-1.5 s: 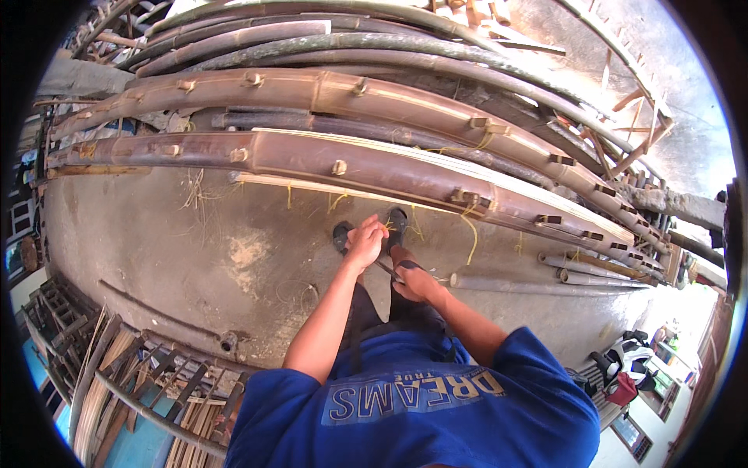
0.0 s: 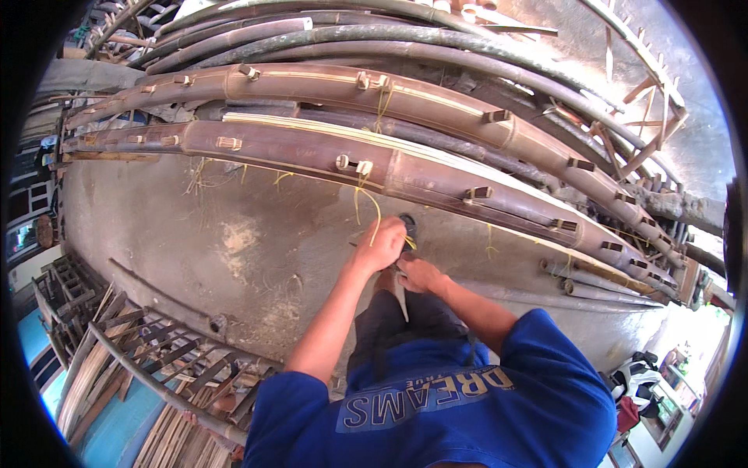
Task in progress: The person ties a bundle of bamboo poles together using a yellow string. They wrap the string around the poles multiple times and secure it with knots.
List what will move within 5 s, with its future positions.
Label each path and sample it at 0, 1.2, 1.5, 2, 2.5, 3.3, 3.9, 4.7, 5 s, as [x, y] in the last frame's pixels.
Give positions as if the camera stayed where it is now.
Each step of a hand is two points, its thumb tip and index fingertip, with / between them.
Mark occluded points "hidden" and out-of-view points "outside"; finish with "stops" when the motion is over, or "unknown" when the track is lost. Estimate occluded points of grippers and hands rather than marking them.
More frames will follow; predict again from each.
dark-bladed knife: [387, 266] [453, 243] [426, 230] [450, 269] [522, 270] [530, 276] [537, 281] [533, 285] [532, 287]
bunch of yellow string pieces: [403, 240] [418, 239] [416, 228] [412, 234] [471, 250] [472, 247] [496, 255] [524, 265] [542, 260]
left hand: [399, 234]/[401, 233] [416, 241]/[415, 244] [416, 234]/[413, 234] [415, 234]/[424, 234] [466, 228]/[469, 228] [470, 246]/[468, 248] [535, 235]/[533, 230] [523, 263]/[518, 265] [543, 260]/[545, 262]
right hand: [401, 278]/[404, 269] [481, 271]/[483, 262] [456, 252]/[459, 241] [473, 290]/[475, 282] [534, 300]/[540, 298] [474, 257]/[473, 246] [544, 301]/[547, 297] [527, 275]/[525, 268] [541, 299]/[541, 291]

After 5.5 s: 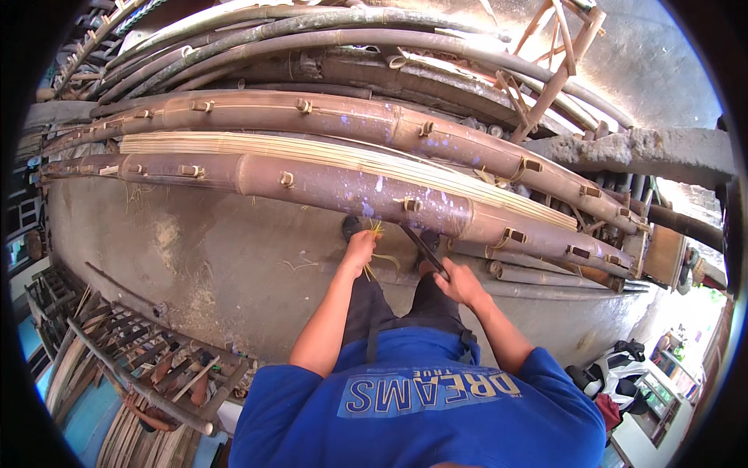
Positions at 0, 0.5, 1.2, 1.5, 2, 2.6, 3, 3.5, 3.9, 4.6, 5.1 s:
dark-bladed knife: [423, 249] [445, 257] [471, 268] [471, 265] [487, 278] [504, 293] [516, 269] [520, 284] [521, 295] [537, 286] [517, 298]
bunch of yellow string pieces: [373, 236] [381, 245] [416, 261] [424, 251] [449, 254] [468, 255] [476, 255] [486, 258] [518, 277] [518, 273] [524, 288]
left hand: [371, 236]/[380, 241] [378, 248]/[379, 247] [427, 227]/[424, 224] [423, 258]/[423, 256] [448, 254]/[448, 254] [496, 241]/[494, 235] [481, 258]/[477, 260] [490, 264]/[486, 261] [521, 252]/[521, 253] [521, 276]/[512, 277] [532, 261]/[534, 265]
right hand: [436, 277]/[443, 272] [399, 263]/[399, 256] [487, 294]/[489, 286] [486, 285]/[489, 276] [450, 279]/[450, 270] [513, 313]/[517, 307] [529, 293]/[533, 286] [493, 285]/[490, 278] [529, 312]/[530, 306] [544, 299]/[546, 293] [520, 311]/[520, 305]

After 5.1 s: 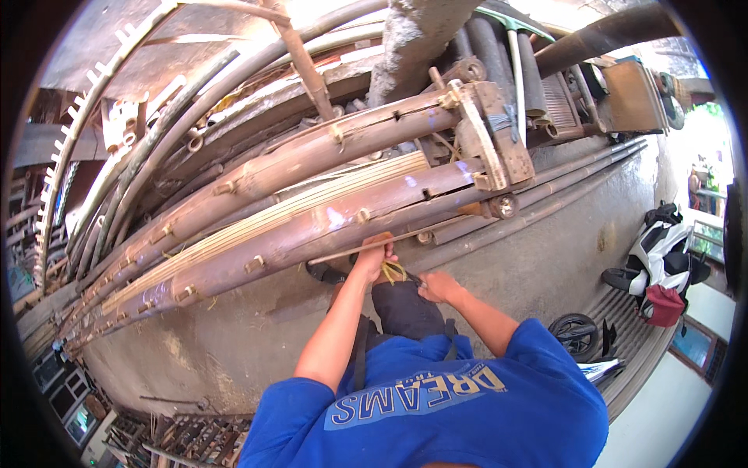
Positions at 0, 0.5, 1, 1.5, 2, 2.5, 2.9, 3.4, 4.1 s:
dark-bladed knife: [411, 277] [442, 286] [479, 267] [464, 245] [442, 275] [413, 246] [324, 246] [206, 305] [140, 345]
bunch of yellow string pieces: [393, 270] [412, 267] [430, 264] [427, 246] [414, 260] [271, 324] [319, 379] [289, 390] [190, 391]
left hand: [386, 235]/[393, 238] [422, 200]/[426, 203] [432, 237]/[435, 239] [431, 252]/[432, 251] [417, 266]/[418, 263] [276, 324]/[283, 323] [322, 380]/[327, 376] [290, 387]/[294, 383] [190, 388]/[192, 386]
right hand: [420, 290]/[424, 281] [450, 311]/[456, 309] [493, 297]/[502, 293] [485, 258]/[488, 250] [460, 288]/[463, 280] [429, 257]/[437, 253] [343, 252]/[350, 240] [218, 309]/[220, 292] [145, 347]/[145, 336]

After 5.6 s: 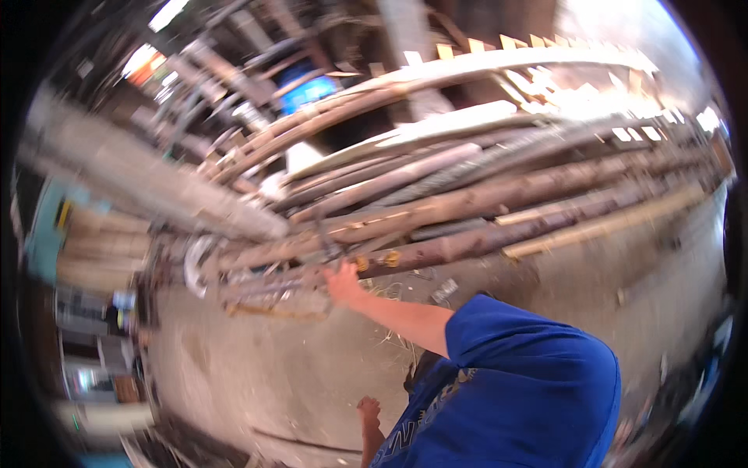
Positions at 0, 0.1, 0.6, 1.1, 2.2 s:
left hand: [372, 392]/[375, 391] [350, 382]/[354, 382] [453, 285]/[452, 281] [619, 232]/[612, 221] [626, 245]/[611, 247]
right hand: [329, 283]/[324, 260] [333, 292]/[328, 270] [530, 320]/[531, 313] [619, 323]/[618, 320] [626, 242]/[621, 243]

